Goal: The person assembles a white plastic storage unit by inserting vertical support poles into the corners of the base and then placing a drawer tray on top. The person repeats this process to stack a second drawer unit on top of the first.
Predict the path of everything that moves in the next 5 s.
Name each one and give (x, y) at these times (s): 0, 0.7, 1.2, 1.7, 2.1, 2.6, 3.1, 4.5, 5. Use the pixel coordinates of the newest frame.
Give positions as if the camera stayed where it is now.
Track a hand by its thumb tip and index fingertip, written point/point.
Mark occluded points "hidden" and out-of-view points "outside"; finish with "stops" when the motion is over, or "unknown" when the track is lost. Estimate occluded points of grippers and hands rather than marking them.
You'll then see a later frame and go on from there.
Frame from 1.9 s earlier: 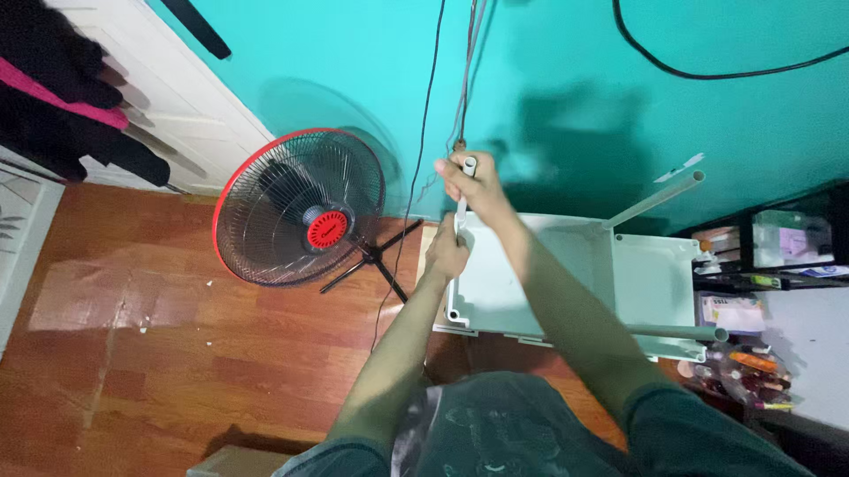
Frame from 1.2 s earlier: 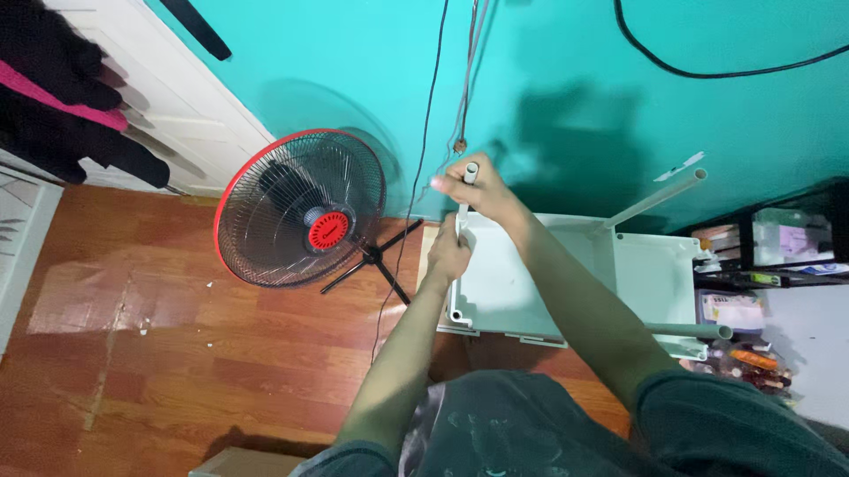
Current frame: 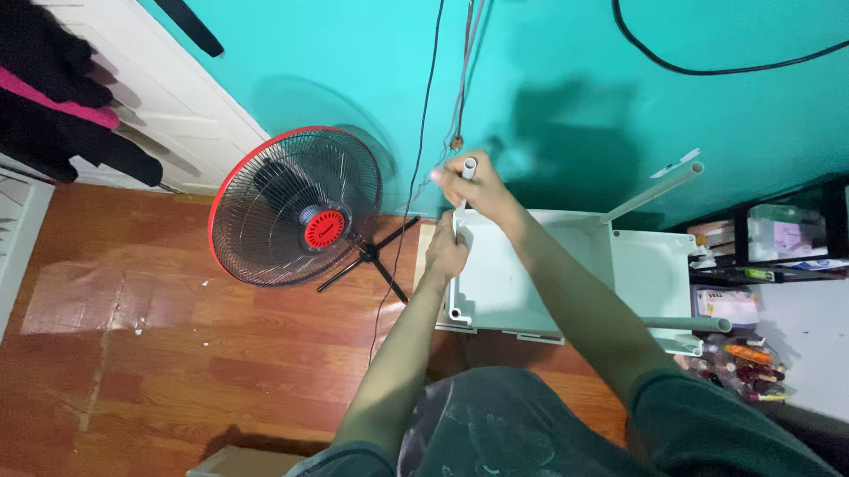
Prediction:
white plastic support pole: (464, 188) (470, 186) (447, 181) stops
white plastic support pole: hidden hidden hidden hidden hidden hidden hidden (737, 341) (676, 440)
left hand: (459, 235)/(453, 211) (463, 232)/(454, 207) (526, 256)/(515, 239) (629, 417)/(632, 413) (618, 412)/(621, 412) (646, 406)/(645, 408) (704, 356)/(702, 356) (724, 351)/(703, 341) (658, 452)/(642, 439)
right hand: (435, 176)/(463, 196) (450, 183)/(479, 157) (593, 287)/(595, 279) (676, 452)/(675, 446) outside (742, 432)/(734, 433) (758, 378)/(752, 381) (743, 357)/(745, 353) (722, 425)/(707, 414)

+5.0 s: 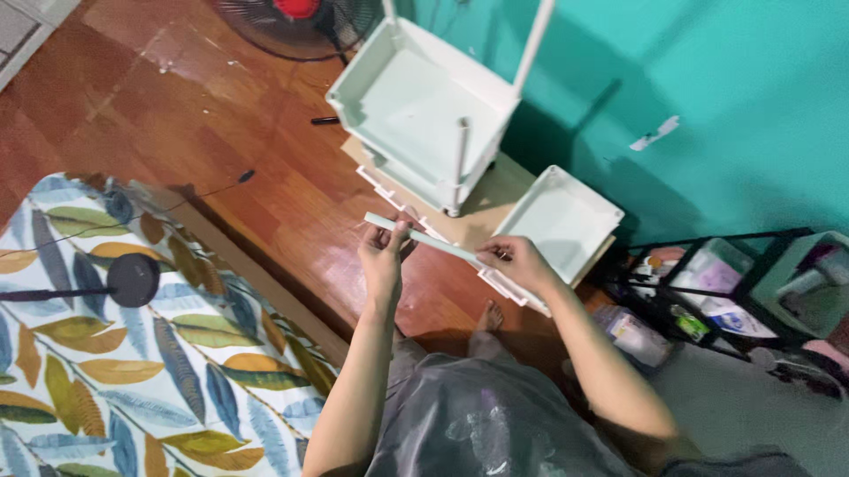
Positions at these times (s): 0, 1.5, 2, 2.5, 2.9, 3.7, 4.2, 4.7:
white plastic support pole: (431, 241) (300, 84) (346, 64) (253, 13) (263, 16) (235, 6) (239, 9) (232, 5)
left hand: (401, 224)/(402, 220) (258, 69)/(272, 79) (313, 98)/(304, 47) (313, 93)/(316, 65) (319, 95)/(321, 72) (318, 99)/(318, 73) (318, 98)/(317, 80) (317, 99)/(316, 83)
right hand: (479, 259)/(477, 252) (311, 81)/(313, 79) (350, 55)/(359, 59) (250, 14)/(256, 5) (254, 14)/(262, 15) outside/(245, 14) outside/(254, 14) outside/(233, 7)

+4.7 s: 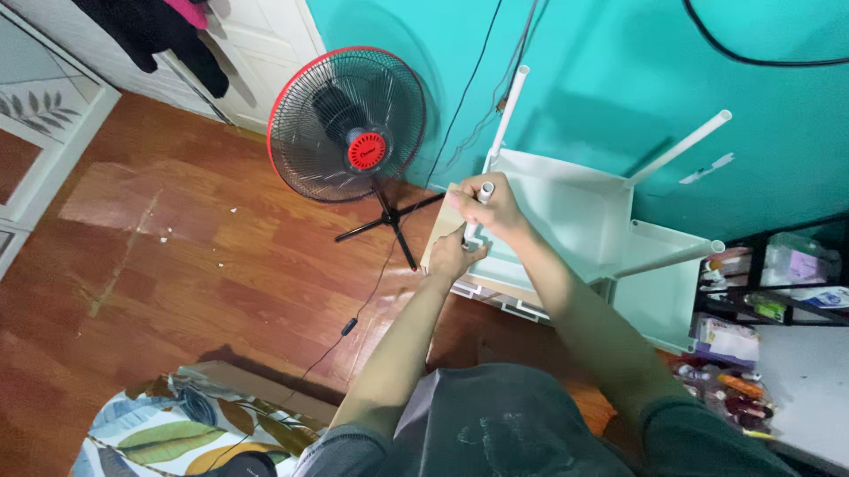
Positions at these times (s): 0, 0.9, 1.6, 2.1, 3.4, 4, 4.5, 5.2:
white plastic support pole: (479, 215) (479, 214) (477, 214) (484, 213) (480, 212) (488, 211) (529, 214) (529, 214)
left hand: (489, 251)/(471, 232) (483, 254)/(469, 222) (485, 253)/(470, 232) (485, 254)/(468, 233) (487, 252)/(469, 239) (486, 253)/(469, 235) (506, 258)/(475, 226) (608, 340)/(611, 346)
right hand: (456, 198)/(477, 215) (471, 161)/(483, 201) (462, 171)/(477, 205) (487, 157)/(489, 196) (458, 180)/(480, 208) (464, 169)/(483, 198) (546, 260)/(554, 256) (676, 381)/(667, 382)

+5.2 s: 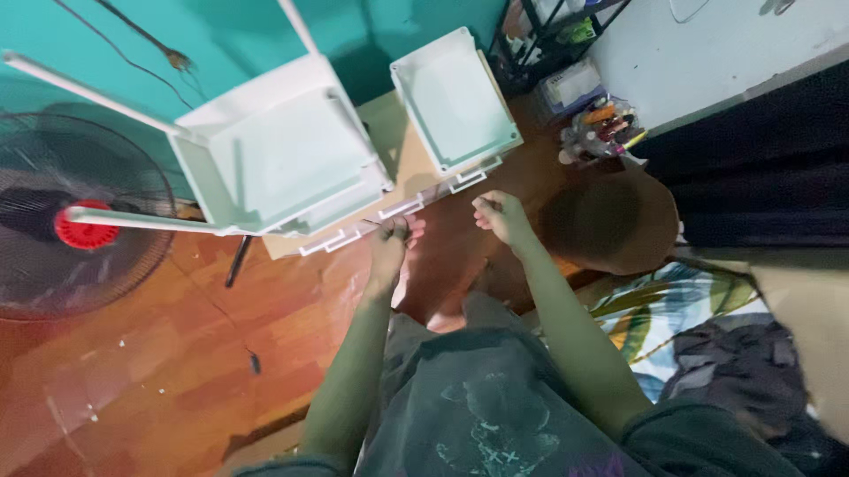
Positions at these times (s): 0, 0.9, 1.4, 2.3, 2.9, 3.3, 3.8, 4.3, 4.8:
white plastic drawer tray: (455, 102) (455, 102) (456, 110) (477, 100) (490, 59) (498, 112) (502, 150) (483, 157) (503, 137)
left hand: (403, 217)/(415, 218) (441, 159)/(442, 159) (437, 133)/(423, 131) (444, 118)/(435, 120) (499, 115)/(451, 108) (448, 170)/(432, 151) (436, 193)/(434, 184) (420, 198)/(419, 195) (453, 187)/(452, 179)
right hand: (478, 201)/(477, 206) (527, 126)/(526, 129) (511, 105)/(511, 98) (523, 79)/(518, 80) (535, 86)/(529, 86) (651, 66)/(603, 66) (605, 130)/(583, 119) (600, 145)/(584, 124) (613, 106)/(586, 109)

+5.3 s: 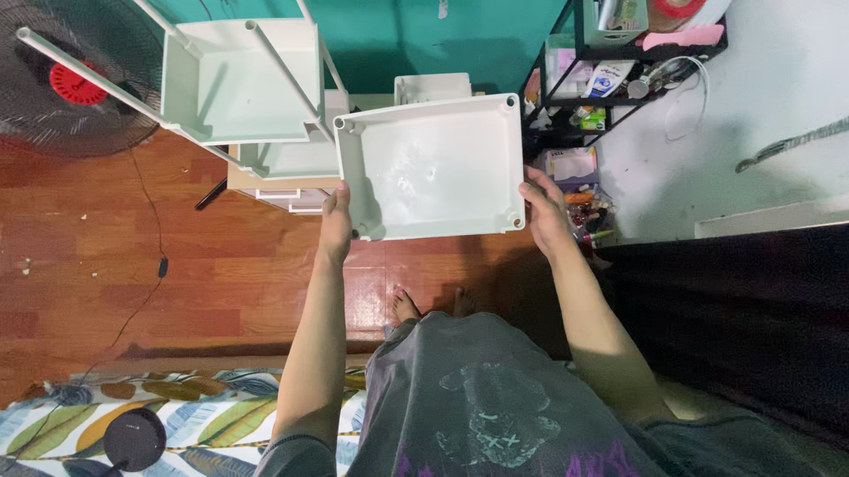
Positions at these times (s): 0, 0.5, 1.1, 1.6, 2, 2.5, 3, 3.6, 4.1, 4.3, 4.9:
white plastic drawer tray: (431, 168) (386, 59) outside outside outside outside outside outside outside outside outside
left hand: (340, 183)/(354, 186) (253, 151)/(260, 110) outside outside outside outside outside (99, 2)/outside outside outside outside
right hand: (523, 186)/(519, 170) (556, 102)/(526, 67) outside outside outside outside outside (214, 32)/(221, 26) (214, 27)/(219, 26) (240, 7)/(242, 1) outside

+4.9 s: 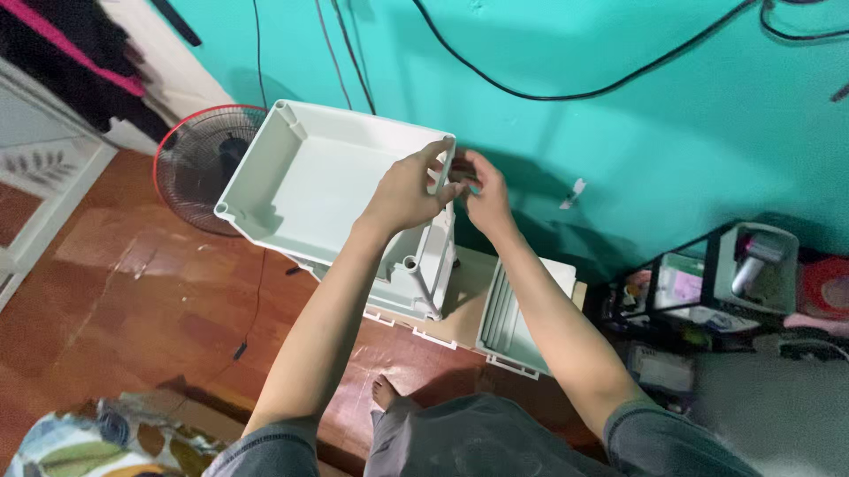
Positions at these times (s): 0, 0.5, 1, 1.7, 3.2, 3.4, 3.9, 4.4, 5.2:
white plastic drawer tray: (338, 189) (348, 198) (348, 198) (352, 179) (352, 179) (352, 179) (335, 168) (330, 174) (360, 196)
left hand: (458, 188)/(451, 138) (453, 195)/(458, 146) (455, 196)/(457, 147) (236, 134)/(240, 123) (242, 115)/(247, 93) (235, 128)/(224, 90) (243, 148)/(229, 102) (237, 156)/(227, 110) (280, 78)/(297, 103)
right hand: (459, 186)/(455, 155) (454, 177)/(454, 170) (454, 173)/(454, 167) (281, 159)/(275, 141) (261, 134)/(250, 91) (324, 136)/(326, 88) (382, 176)/(423, 144) (371, 186)/(415, 149) (406, 115)/(399, 126)

